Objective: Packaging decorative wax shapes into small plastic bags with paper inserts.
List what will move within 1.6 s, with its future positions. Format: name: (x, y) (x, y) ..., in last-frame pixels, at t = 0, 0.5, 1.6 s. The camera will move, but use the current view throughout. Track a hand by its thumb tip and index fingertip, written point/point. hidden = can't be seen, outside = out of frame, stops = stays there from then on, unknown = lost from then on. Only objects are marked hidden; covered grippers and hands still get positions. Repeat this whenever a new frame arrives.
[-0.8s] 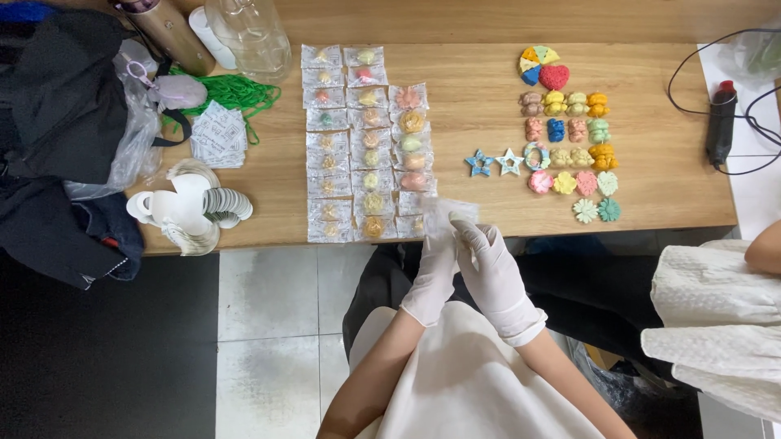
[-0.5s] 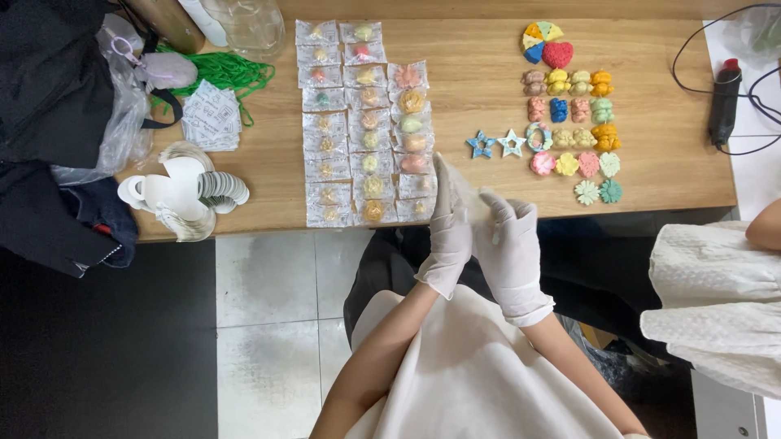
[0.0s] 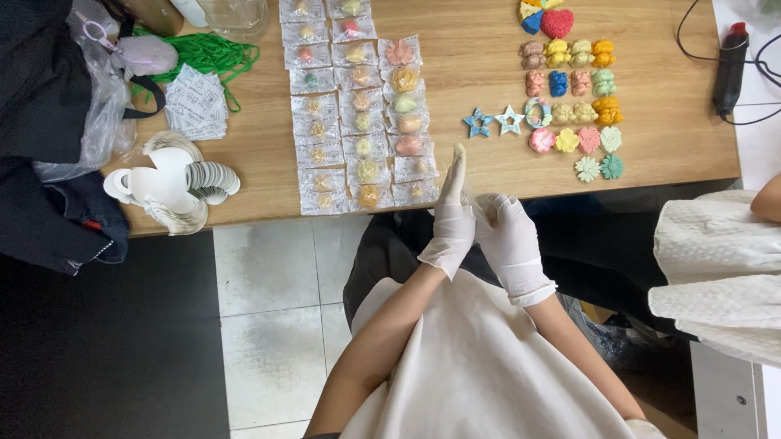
small clear plastic bag with paper insert: (477, 210) (471, 212) (461, 214)
left hand: (463, 194)/(453, 148) (460, 213)/(446, 163) (450, 185)/(460, 191)

